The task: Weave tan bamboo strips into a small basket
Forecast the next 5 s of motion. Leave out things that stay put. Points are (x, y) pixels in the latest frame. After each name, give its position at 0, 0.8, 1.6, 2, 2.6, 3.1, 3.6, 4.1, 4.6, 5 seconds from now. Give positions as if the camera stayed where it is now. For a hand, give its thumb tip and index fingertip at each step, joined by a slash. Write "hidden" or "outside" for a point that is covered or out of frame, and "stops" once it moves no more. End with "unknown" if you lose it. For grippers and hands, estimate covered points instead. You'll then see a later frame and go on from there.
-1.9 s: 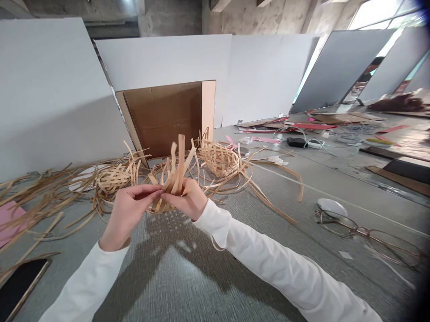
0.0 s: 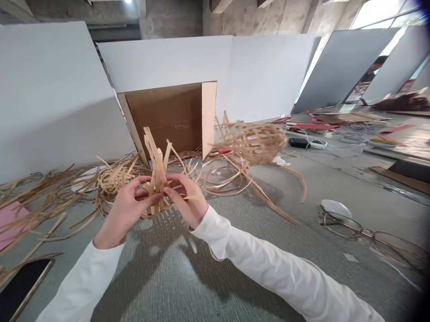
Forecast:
partly woven bamboo basket with long loose strip ends: (159, 194) (162, 192) (161, 195) (160, 196) (159, 196) (159, 197) (157, 197) (158, 204) (161, 225) (167, 230)
left hand: (165, 193)/(158, 182) (167, 200)/(162, 198) (163, 195)/(158, 203) (165, 196)/(160, 205) (161, 191)/(160, 206) (162, 186)/(157, 206) (157, 187)/(157, 203) (155, 191)/(155, 206) (150, 221)/(153, 241) (160, 223)/(163, 241)
right hand: (165, 190)/(164, 181) (172, 188)/(169, 181) (169, 196)/(165, 194) (165, 190)/(168, 195) (165, 194)/(164, 199) (162, 197)/(160, 200) (168, 191)/(163, 188) (168, 194)/(164, 189) (168, 248)/(165, 236) (173, 252)/(174, 249)

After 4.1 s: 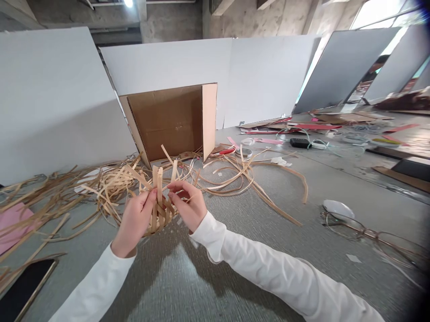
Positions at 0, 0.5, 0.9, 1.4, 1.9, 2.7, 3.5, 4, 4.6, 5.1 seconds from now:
partly woven bamboo basket with long loose strip ends: (160, 205) (163, 225) (169, 231) (167, 232) (174, 231) (177, 233) (176, 233) (175, 230) (177, 223) (180, 217)
left hand: (157, 192)/(157, 206) (153, 222)/(155, 242) (162, 224)/(165, 242) (161, 227)/(162, 246) (163, 229)/(166, 245) (169, 232)/(171, 251) (174, 230)/(173, 238) (171, 233)/(172, 248) (174, 227)/(164, 211) (185, 239)/(185, 216)
right hand: (170, 195)/(166, 190) (170, 249)/(168, 237) (175, 252)/(176, 250) (164, 272)/(173, 247) (184, 226)/(186, 233) (185, 231)/(184, 228) (177, 236)/(173, 232) (181, 223)/(182, 234) (188, 208)/(188, 219) (190, 204)/(190, 216)

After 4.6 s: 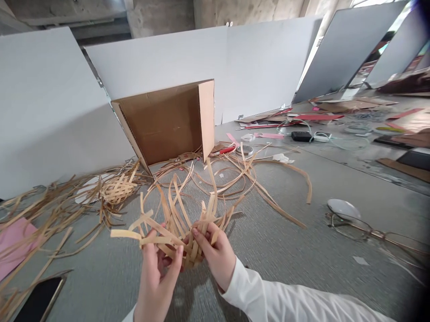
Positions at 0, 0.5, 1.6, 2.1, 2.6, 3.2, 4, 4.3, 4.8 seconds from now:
partly woven bamboo basket with long loose strip ends: (181, 241) (183, 234) (168, 227) (174, 230) (174, 232) (174, 232) (176, 235) stops
left hand: (178, 246)/(167, 229) (190, 256)/(189, 231) (173, 238)/(166, 221) (178, 240)/(173, 229) (178, 240)/(174, 227) (178, 243)/(175, 234) (174, 240)/(176, 247) (174, 239)/(173, 246) (183, 243)/(183, 250)
right hand: (191, 227)/(192, 235) (193, 222)/(194, 233) (190, 230)/(188, 223) (193, 227)/(194, 225) (190, 241)/(188, 239) (193, 244)/(185, 244) (186, 239)/(185, 242) (184, 238)/(186, 238) (182, 239)/(184, 241)

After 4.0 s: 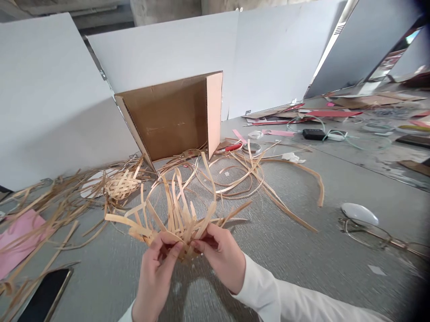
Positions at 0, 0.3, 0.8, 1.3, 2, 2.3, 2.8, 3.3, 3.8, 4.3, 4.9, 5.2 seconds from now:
partly woven bamboo basket with long loose strip ends: (181, 236) (182, 237) (184, 238) (185, 239) (184, 236) (184, 235) (186, 235) (184, 235) (184, 237) (184, 237) (186, 241) (187, 243)
left hand: (180, 241)/(181, 248) (179, 240)/(178, 246) (189, 245)/(188, 251) (180, 240)/(180, 244) (182, 241)/(188, 235) (182, 244)/(183, 244) (183, 241)/(185, 240) (177, 238)/(179, 237) (179, 241)/(172, 226) (186, 246)/(187, 247) (181, 240)/(185, 242) (176, 238)/(178, 243)
right hand: (192, 241)/(191, 244) (190, 240)/(192, 239) (188, 240)/(190, 242) (192, 234)/(191, 236) (189, 246)/(187, 245) (190, 248)/(190, 252) (191, 244)/(191, 245) (190, 244)/(189, 250) (187, 248)/(191, 246) (189, 252)/(189, 249) (196, 233)/(196, 242) (195, 230)/(196, 239)

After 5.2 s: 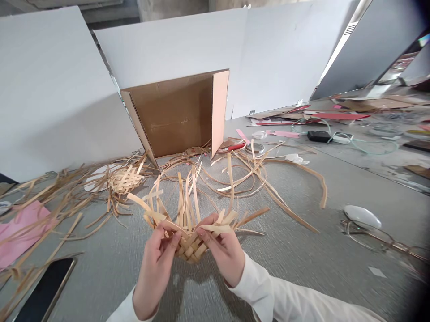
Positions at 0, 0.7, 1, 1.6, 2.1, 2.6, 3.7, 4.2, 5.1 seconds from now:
partly woven bamboo basket with long loose strip ends: (189, 237) (192, 222) (189, 234) (189, 243) (184, 246) (183, 245) (185, 244) (185, 242) (183, 245)
left hand: (179, 232)/(181, 237) (177, 244)/(171, 218) (189, 263)/(188, 267) (191, 268)/(188, 281) (193, 272)/(185, 286) (193, 274)/(191, 276) (173, 251)/(173, 254) (181, 251)/(183, 248) (172, 242)/(173, 238)
right hand: (198, 225)/(198, 234) (200, 215)/(203, 217) (192, 227)/(199, 226) (186, 235)/(193, 231) (184, 243)/(193, 239) (187, 240)/(197, 240) (189, 238)/(202, 246) (184, 246)/(202, 244) (191, 241)/(197, 254)

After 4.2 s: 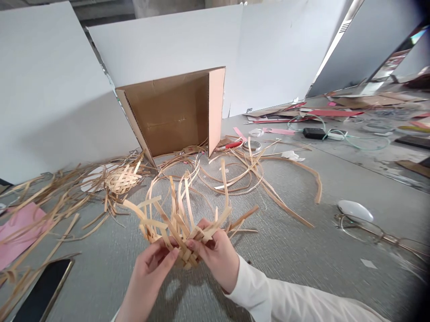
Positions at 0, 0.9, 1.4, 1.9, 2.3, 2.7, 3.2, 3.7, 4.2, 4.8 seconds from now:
left hand: (179, 248)/(180, 245) (170, 240)/(171, 236) (183, 246)/(183, 244) (182, 243)/(179, 245) (175, 242)/(177, 236) (176, 239)/(177, 235) (178, 242)/(179, 244) (181, 242)/(182, 235) (181, 242)/(181, 244) (176, 235)/(174, 232)
right hand: (181, 243)/(199, 241) (188, 238)/(194, 251) (180, 247)/(184, 258) (186, 239)/(189, 248) (189, 239)/(190, 250) (189, 236)/(191, 246) (189, 229)/(194, 237) (190, 228)/(196, 238) (189, 235)/(192, 245) (182, 239)/(187, 228)

